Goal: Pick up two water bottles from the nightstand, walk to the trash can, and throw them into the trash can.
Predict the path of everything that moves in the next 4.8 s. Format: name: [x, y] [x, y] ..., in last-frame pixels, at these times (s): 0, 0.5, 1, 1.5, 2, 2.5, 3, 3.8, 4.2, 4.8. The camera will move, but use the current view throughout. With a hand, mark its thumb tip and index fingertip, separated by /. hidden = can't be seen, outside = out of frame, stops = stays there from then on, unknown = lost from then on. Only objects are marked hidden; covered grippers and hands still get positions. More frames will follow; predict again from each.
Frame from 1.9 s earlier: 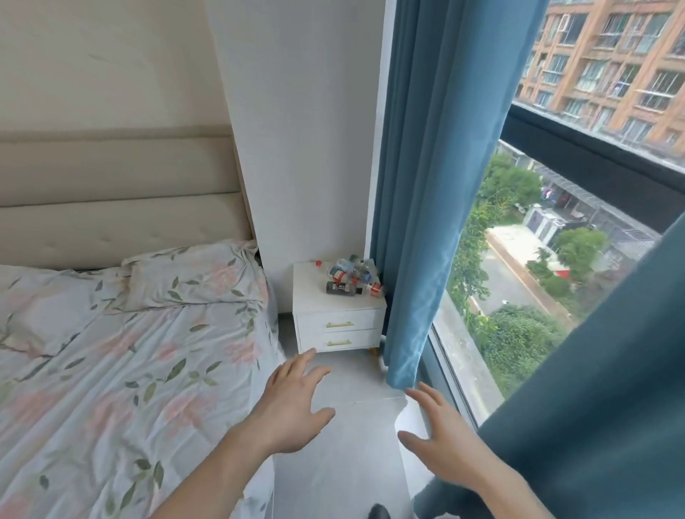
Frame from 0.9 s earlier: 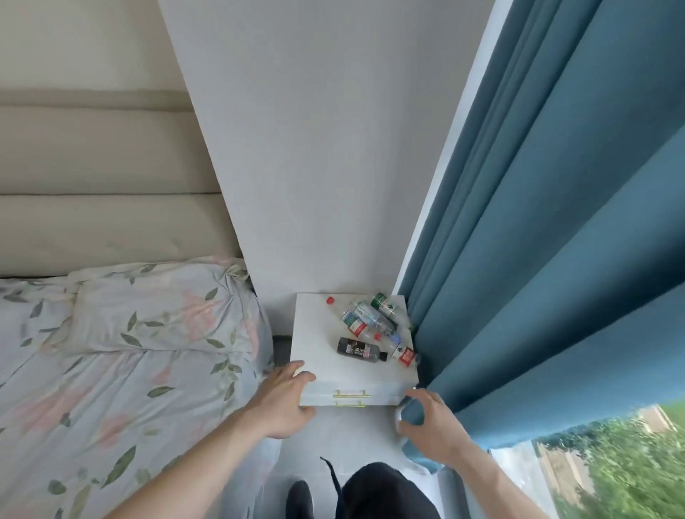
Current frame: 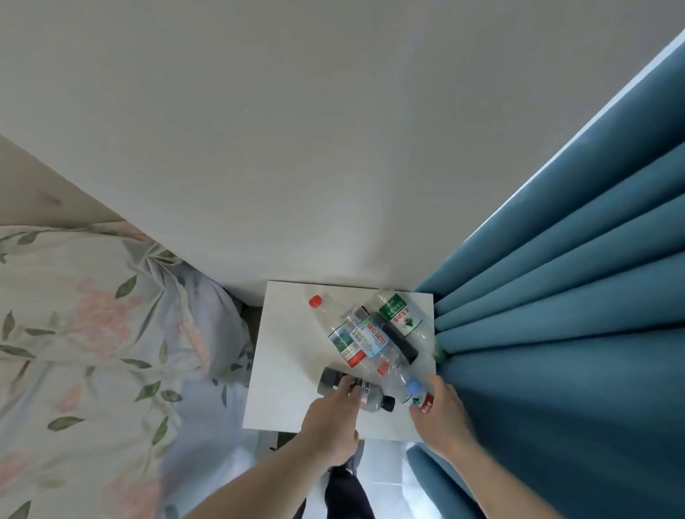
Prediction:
dark bottle with black cap: [355, 390] [347, 393] [341, 402] [282, 405] [293, 424] hidden hidden hidden hidden hidden
clear bottle with blue cap: [375, 345] [372, 346] [402, 348] [409, 405] outside hidden hidden hidden hidden hidden
left hand: [350, 430]/[360, 390] [342, 431]/[360, 401] [337, 421]/[342, 386] [290, 441]/[292, 381] [269, 473]/[316, 426] unknown
right hand: [415, 404]/[421, 386] [399, 386]/[406, 378] [427, 404]/[429, 396] [440, 461]/[451, 441] outside unknown

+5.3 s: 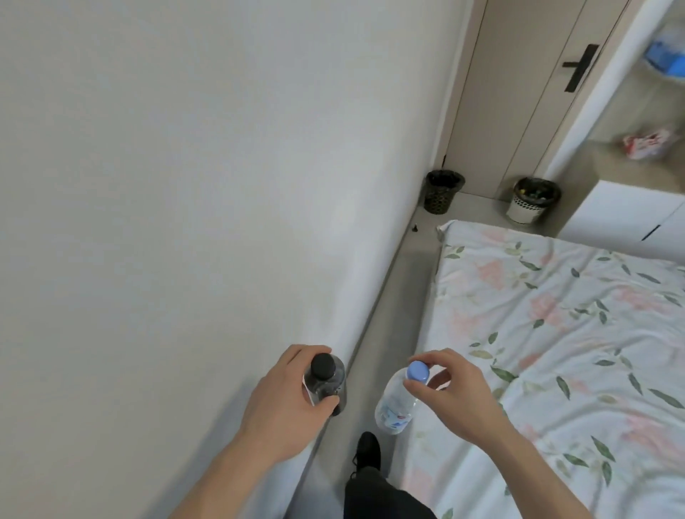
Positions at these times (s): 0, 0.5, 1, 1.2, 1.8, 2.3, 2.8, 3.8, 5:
dark bottle with black cap: [325, 382] [410, 225] [468, 156] [482, 140] [491, 116] [496, 104] [501, 94] [531, 90] [540, 154]
clear bottle with blue cap: [399, 401] [453, 276] [497, 207] [502, 188] [524, 171] [520, 147] [535, 133] [552, 119] [552, 174]
left hand: [334, 396]/[333, 355] [418, 231]/[416, 206] [475, 158]/[477, 142] [490, 139]/[491, 125] [495, 116]/[494, 105] [507, 91]/[501, 89] [512, 79]/[507, 79] [532, 87]/[532, 83] [539, 155]/[541, 153]
right hand: [408, 382]/[410, 366] [470, 247]/[473, 236] [512, 175]/[517, 166] [518, 158]/[523, 148] [538, 141]/[544, 133] [530, 117]/[537, 111] [542, 103]/[549, 97] [561, 94]/[568, 88] [560, 156]/[564, 158]

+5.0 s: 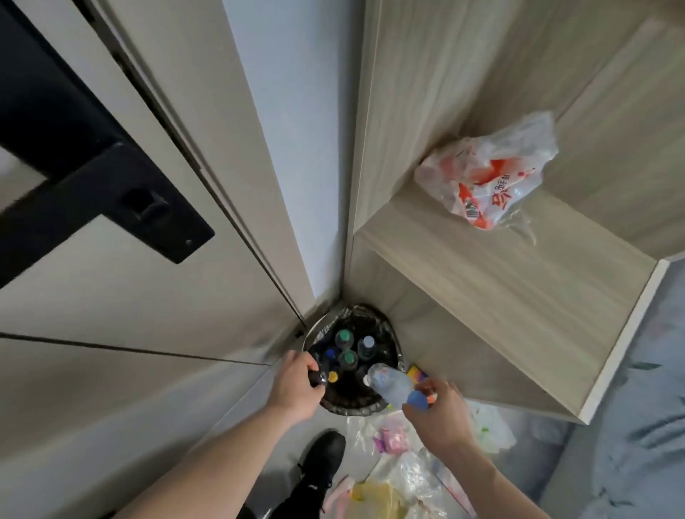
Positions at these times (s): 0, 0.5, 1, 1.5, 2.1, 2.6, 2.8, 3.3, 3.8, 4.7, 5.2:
dark bottle with black cap: [317, 376] [323, 368] [325, 362] [323, 363] [348, 389] hidden hidden hidden hidden hidden hidden
clear bottle with blue cap: [393, 385] [358, 376] [362, 375] [355, 394] [367, 388] [367, 388] [367, 388] hidden hidden hidden hidden
left hand: [322, 384]/[317, 371] [327, 374]/[322, 361] [314, 369]/[324, 355] [316, 380]/[322, 369] [316, 439]/[340, 415] outside unknown
right hand: [408, 408]/[414, 391] [362, 406]/[369, 392] [358, 394]/[366, 383] [358, 403]/[364, 392] outside/[431, 466] unknown

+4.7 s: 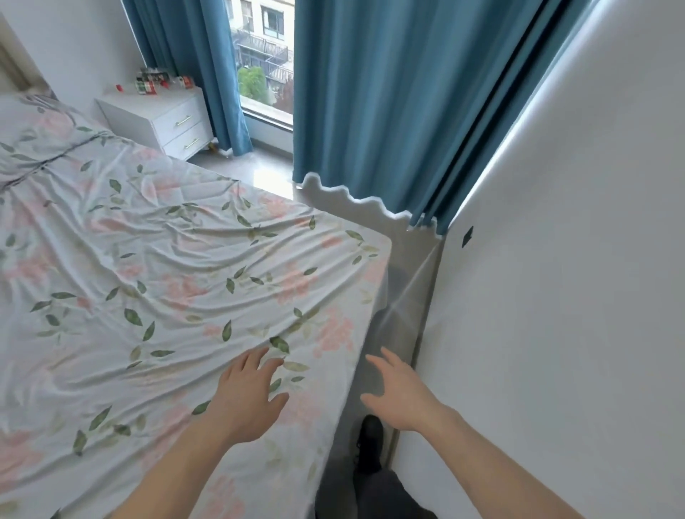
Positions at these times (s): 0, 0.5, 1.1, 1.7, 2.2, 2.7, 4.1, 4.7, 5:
left hand: [286, 389]/[281, 356] [329, 272]/[311, 260] [369, 176]/[354, 168] [375, 117]/[359, 116] [354, 106]/[337, 106] [335, 80]/[317, 83] [177, 24]/[162, 26] [133, 26]/[122, 26] [130, 40]/[120, 40]
right hand: [361, 392]/[369, 349] [382, 266]/[372, 245] [405, 176]/[395, 164] [406, 109]/[394, 101] [387, 87]/[372, 82] [359, 67]/[343, 66] [211, 21]/[200, 24] [176, 19]/[166, 19] [174, 37]/[165, 40]

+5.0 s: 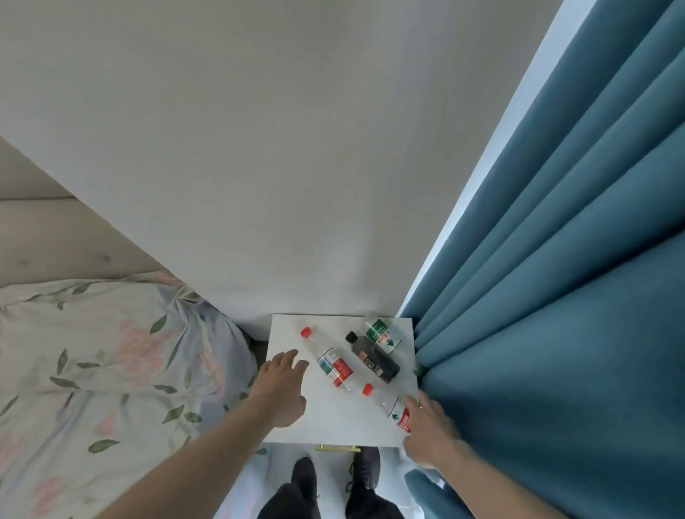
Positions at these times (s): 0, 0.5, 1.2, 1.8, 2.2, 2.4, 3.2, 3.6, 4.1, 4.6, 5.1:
clear bottle with red cap and red-green picture label: [331, 363] [331, 363] [302, 371] [267, 370] [202, 478] outside hidden hidden hidden hidden hidden
clear bottle with red cap and red-white label: [393, 409] [392, 407] [379, 410] [372, 400] [343, 420] [296, 478] hidden hidden hidden hidden hidden
left hand: [300, 393]/[305, 356] [316, 371]/[331, 341] [303, 380]/[290, 368] [273, 421]/[242, 382] outside/[174, 482] outside unknown
right hand: [411, 439]/[403, 403] [400, 422]/[398, 395] [374, 427]/[382, 411] [354, 443]/[375, 398] [334, 472]/[335, 409] outside/[284, 494] unknown

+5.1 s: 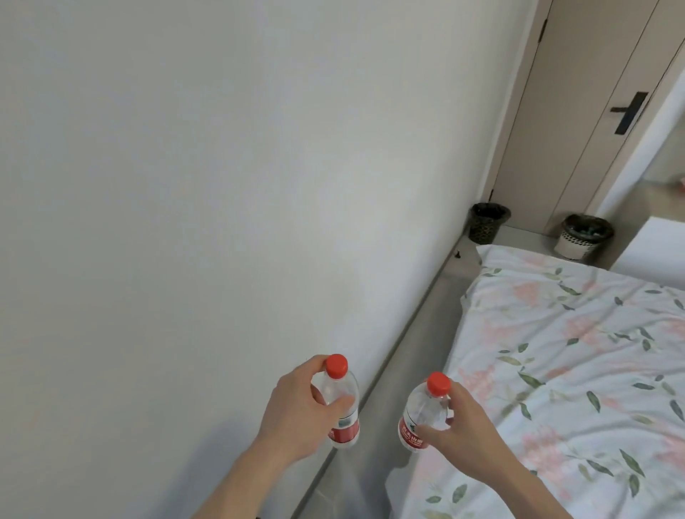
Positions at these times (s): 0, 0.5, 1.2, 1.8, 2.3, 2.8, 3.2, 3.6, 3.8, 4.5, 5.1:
clear bottle with red cap and red-green picture label: [340, 402] [378, 296] [456, 230] [504, 173] [526, 152] [538, 145] [548, 135] [559, 134] [562, 137] [590, 128] [597, 161]
clear bottle with red cap and red-white label: [424, 413] [440, 326] [505, 251] [548, 192] [559, 165] [573, 154] [576, 150] [584, 149] [590, 149] [606, 142] [611, 162]
left hand: [349, 396]/[343, 368] [387, 294]/[387, 272] [465, 229]/[467, 218] [509, 172]/[512, 162] [531, 152]/[535, 143] [542, 144]/[546, 138] [551, 134]/[553, 131] [558, 134]/[559, 129] [562, 136]/[562, 133] [585, 127]/[585, 125] [593, 159]/[592, 158]
right hand: [420, 430]/[421, 395] [432, 337]/[445, 312] [494, 258]/[510, 241] [539, 197]/[555, 182] [552, 168]/[568, 158] [566, 157]/[580, 147] [569, 151]/[582, 148] [578, 149]/[592, 148] [583, 149]/[597, 149] [600, 142]/[612, 142] [607, 160]/[618, 164]

